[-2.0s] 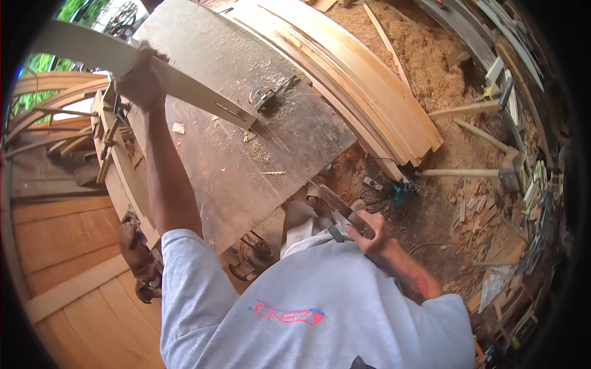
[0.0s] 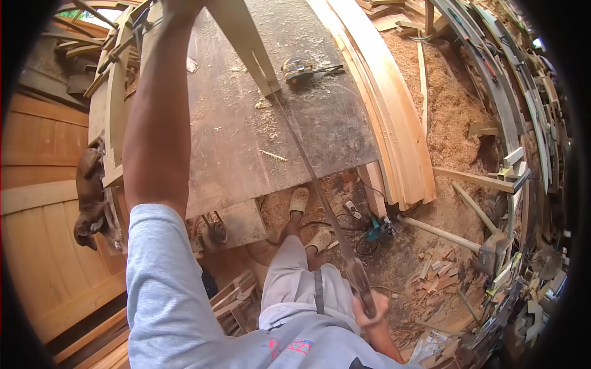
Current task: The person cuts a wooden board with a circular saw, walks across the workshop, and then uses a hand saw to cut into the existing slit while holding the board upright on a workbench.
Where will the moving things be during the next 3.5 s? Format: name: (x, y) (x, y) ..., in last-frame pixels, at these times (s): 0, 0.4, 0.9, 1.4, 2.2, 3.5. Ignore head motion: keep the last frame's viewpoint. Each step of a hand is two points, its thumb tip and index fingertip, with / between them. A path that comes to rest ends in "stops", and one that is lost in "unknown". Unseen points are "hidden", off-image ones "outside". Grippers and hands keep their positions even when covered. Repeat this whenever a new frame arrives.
wooden board with a slit: (238, 32) (243, 21) (250, 33) (249, 47) (241, 28) (242, 45)
hand saw: (328, 210) (306, 169) (298, 153) (296, 159) (320, 223) (309, 191)
right hand: (354, 296)/(355, 295) (313, 208)/(318, 211) (304, 194)/(308, 195) (300, 195)/(304, 197) (338, 287)/(337, 284) (318, 255)/(321, 256)

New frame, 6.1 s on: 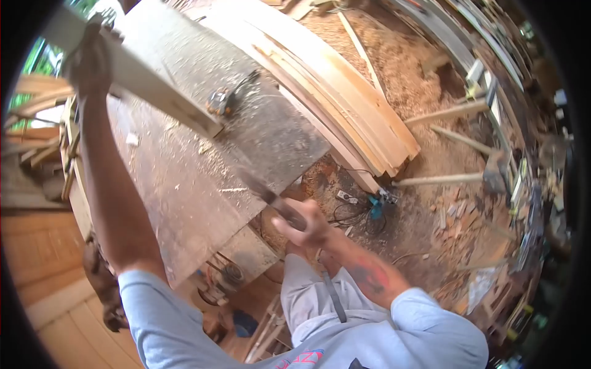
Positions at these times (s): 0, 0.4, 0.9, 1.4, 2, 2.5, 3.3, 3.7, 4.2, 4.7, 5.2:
wooden board with a slit: (139, 78) (134, 78) (134, 77) (133, 79) (134, 75) (129, 85) (152, 122) (156, 116) (154, 113) (152, 102) (152, 103)
hand saw: (251, 182) (246, 175) (234, 163) (236, 163) (243, 172) (252, 181) (342, 273) (281, 217) (270, 203) (270, 206) (298, 227)
left hand: (98, 19)/(107, 22) (97, 18)/(103, 21) (98, 18)/(101, 24) (99, 20)/(101, 29) (100, 14)/(104, 19) (87, 29)/(97, 32) (99, 30)/(103, 33) (105, 25)/(102, 31) (103, 25)/(103, 33) (107, 29)/(109, 27) (112, 33)/(109, 33)
right hand: (276, 221)/(279, 215) (282, 228)/(286, 221) (265, 220)/(269, 211) (274, 230)/(280, 225) (285, 238)/(293, 235) (286, 235)/(290, 232) (358, 310)/(360, 309) (314, 268)/(318, 268) (300, 249)/(301, 248) (296, 248)/(299, 246) (330, 277)/(333, 275)

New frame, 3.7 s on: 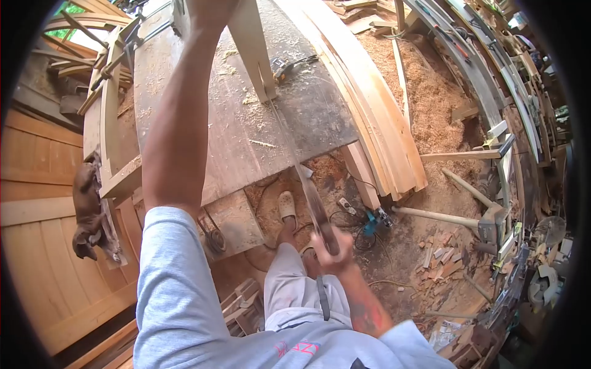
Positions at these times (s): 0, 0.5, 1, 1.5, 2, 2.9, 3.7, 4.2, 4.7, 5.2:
wooden board with a slit: (249, 39) (249, 36) (250, 29) (252, 28) (244, 19) (232, 12) (231, 12) (235, 9) (225, 11) (224, 10)
hand saw: (303, 177) (298, 161) (298, 162) (319, 186) (311, 172) (316, 167) (321, 181) (321, 200) (320, 183) (311, 168)
right hand: (317, 235)/(320, 236) (310, 211)/(311, 211) (308, 209)/(310, 208) (332, 245)/(336, 243) (325, 232)/(331, 230) (331, 222)/(337, 216) (343, 245)/(346, 238) (348, 273)/(356, 267) (342, 249)/(347, 241) (329, 227)/(335, 220)

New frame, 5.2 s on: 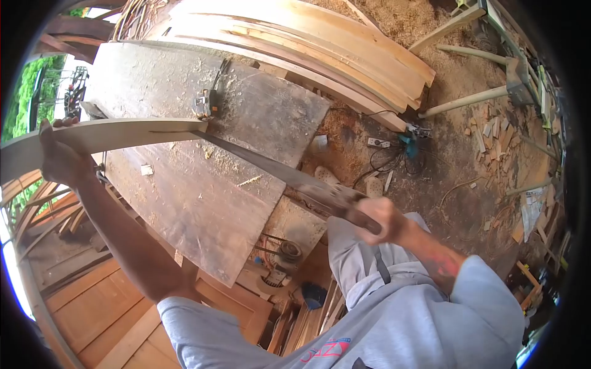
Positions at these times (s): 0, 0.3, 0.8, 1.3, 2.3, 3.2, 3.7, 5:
wooden board with a slit: (106, 135) (104, 134) (100, 137) (52, 162) (57, 154) (92, 168) (101, 172) (109, 159)
hand saw: (300, 181) (253, 158) (349, 227) (478, 197) (391, 248) (382, 261) (271, 199) (230, 186)
left hand: (47, 118)/(55, 117) (47, 117)/(57, 116) (60, 114)/(62, 119) (73, 136)/(47, 169) (57, 130)/(46, 168) (58, 147)/(49, 184) (49, 145)/(49, 159) (52, 137)/(50, 155)
right hand: (355, 224)/(355, 217) (309, 195)/(314, 189) (425, 285)/(433, 282) (496, 293)/(496, 288) (447, 292)/(456, 283) (441, 302)/(450, 294) (312, 229)/(317, 224) (270, 212)/(272, 210)

